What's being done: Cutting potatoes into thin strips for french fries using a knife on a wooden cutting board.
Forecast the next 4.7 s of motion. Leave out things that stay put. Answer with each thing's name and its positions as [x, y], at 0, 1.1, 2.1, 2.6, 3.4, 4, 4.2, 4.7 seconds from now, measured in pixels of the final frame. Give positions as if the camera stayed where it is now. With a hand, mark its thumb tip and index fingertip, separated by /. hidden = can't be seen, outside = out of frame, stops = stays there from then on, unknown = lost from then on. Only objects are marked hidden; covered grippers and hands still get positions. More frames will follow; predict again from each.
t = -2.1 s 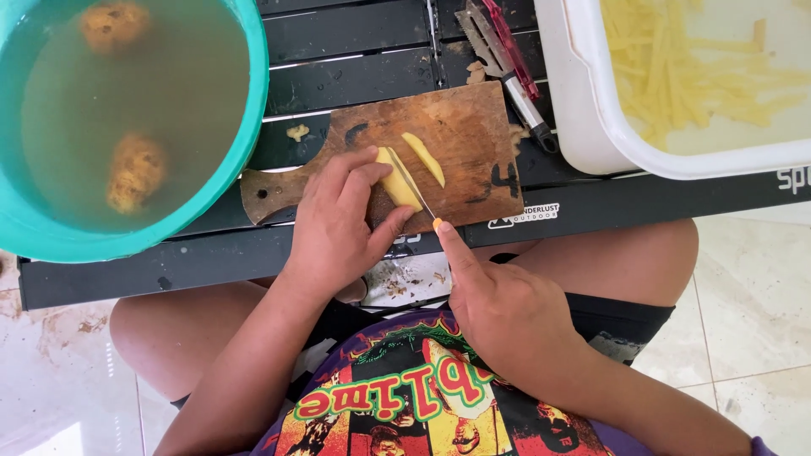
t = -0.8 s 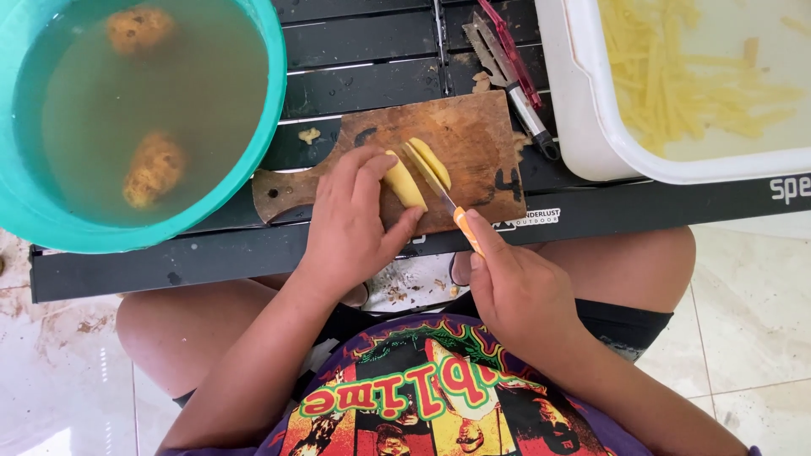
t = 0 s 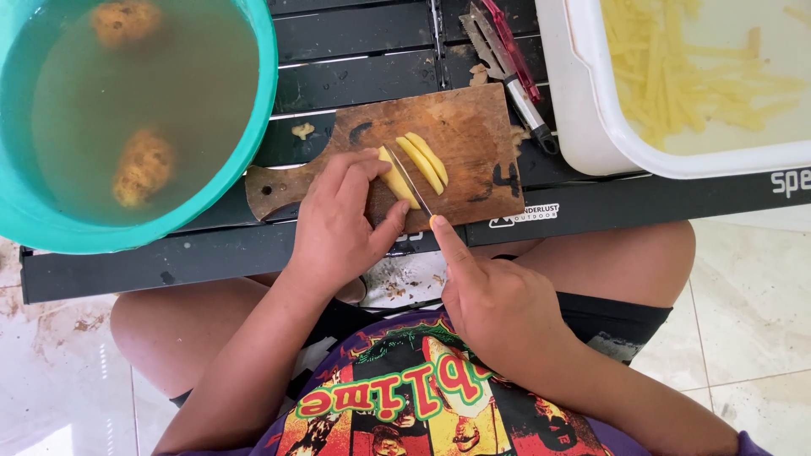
small knife with orange handle: [421, 201] [425, 198] [419, 204] [443, 195] [428, 202] [424, 204] [424, 205] [413, 190]
left hand: [401, 205]/[384, 166] [405, 210]/[392, 161] [393, 204]/[377, 166] [412, 203]/[388, 159] [395, 207]/[393, 194] [394, 208]/[390, 183] stops
right hand: [455, 277]/[444, 216] [456, 255]/[447, 204] [450, 267]/[447, 212] [469, 259]/[470, 204] [451, 261]/[448, 209] [451, 280]/[446, 220] [453, 281]/[446, 219] [440, 264]/[435, 203]

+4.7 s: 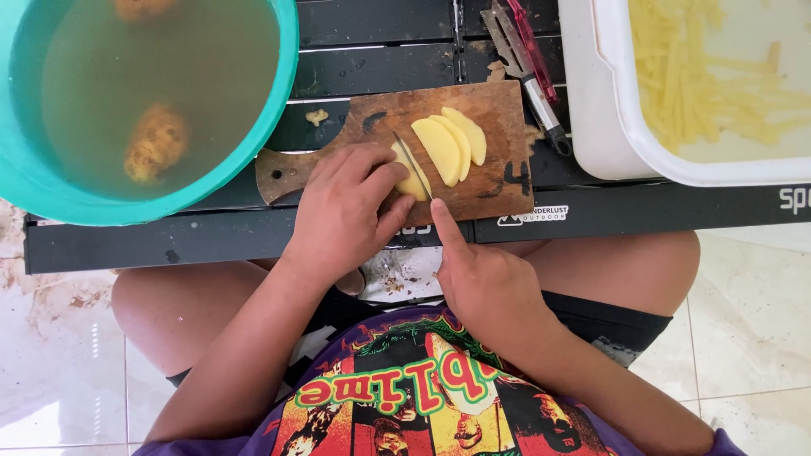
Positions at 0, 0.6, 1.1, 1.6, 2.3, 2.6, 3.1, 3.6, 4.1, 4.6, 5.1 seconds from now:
small knife with orange handle: [423, 185] [443, 210] [436, 196] [433, 202] [435, 201] [435, 199] [432, 204] [418, 188] [435, 213] [432, 202] [440, 198]
right hand: [447, 260]/[446, 199] [476, 288]/[470, 228] [461, 264]/[459, 208] [463, 279]/[458, 216] [459, 278]/[457, 214] [458, 261]/[458, 206] [458, 273]/[453, 218] [444, 258]/[443, 202] [465, 276]/[462, 220] [464, 267]/[448, 218] [472, 256]/[457, 199]

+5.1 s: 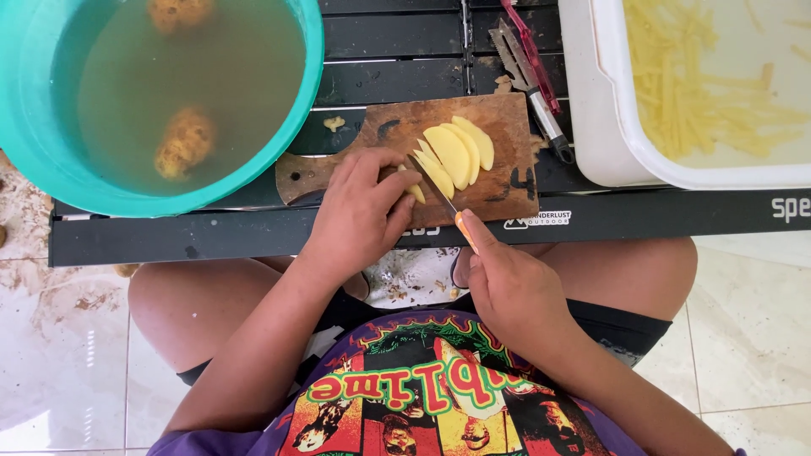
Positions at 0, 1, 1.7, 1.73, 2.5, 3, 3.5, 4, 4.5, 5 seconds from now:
small knife with orange handle: [449, 204] [435, 210] [430, 211] [429, 209] [446, 209] [473, 203] [455, 213] [449, 208] stops
left hand: [411, 196]/[418, 178] [403, 189]/[403, 179] [402, 190]/[402, 178] [402, 189]/[402, 178] [406, 186]/[407, 178] [414, 179]/[410, 164] [401, 191]/[406, 180] [409, 200]/[411, 180] stops
right hand: [479, 260]/[465, 206] [464, 274]/[456, 220] [455, 282]/[449, 223] [455, 279]/[449, 220] [476, 260]/[465, 209] [504, 253]/[487, 209] [486, 272]/[481, 225] [477, 267]/[476, 219] [469, 271]/[464, 217] [470, 265]/[467, 215]

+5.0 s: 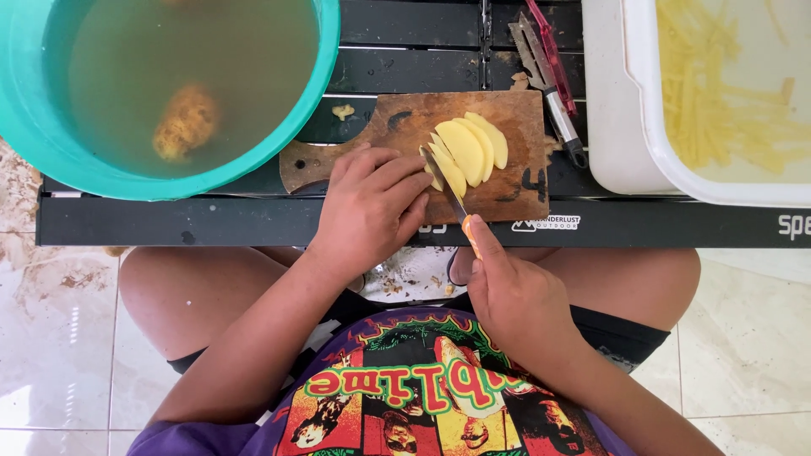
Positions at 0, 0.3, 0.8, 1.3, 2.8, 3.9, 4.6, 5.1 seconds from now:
small knife with orange handle: [456, 204] [445, 189] [439, 175] [456, 207] [437, 212] [439, 209] [450, 210] [469, 203]
peeled potato piece: [432, 174] [429, 174] [425, 173] [409, 182] [409, 175] stops
left hand: [422, 197]/[428, 175] [420, 195]/[425, 177] [429, 190]/[430, 175] [414, 196]/[404, 175] [412, 182]/[411, 180] [409, 181]/[405, 179] [421, 210]/[416, 162] [417, 197]/[407, 186]
right hand: [478, 267]/[479, 216] [463, 258]/[468, 207] [461, 234]/[460, 181] [480, 267]/[475, 213] [459, 270]/[452, 215] [467, 268]/[458, 217] [483, 265]/[466, 228] [499, 255]/[495, 212]

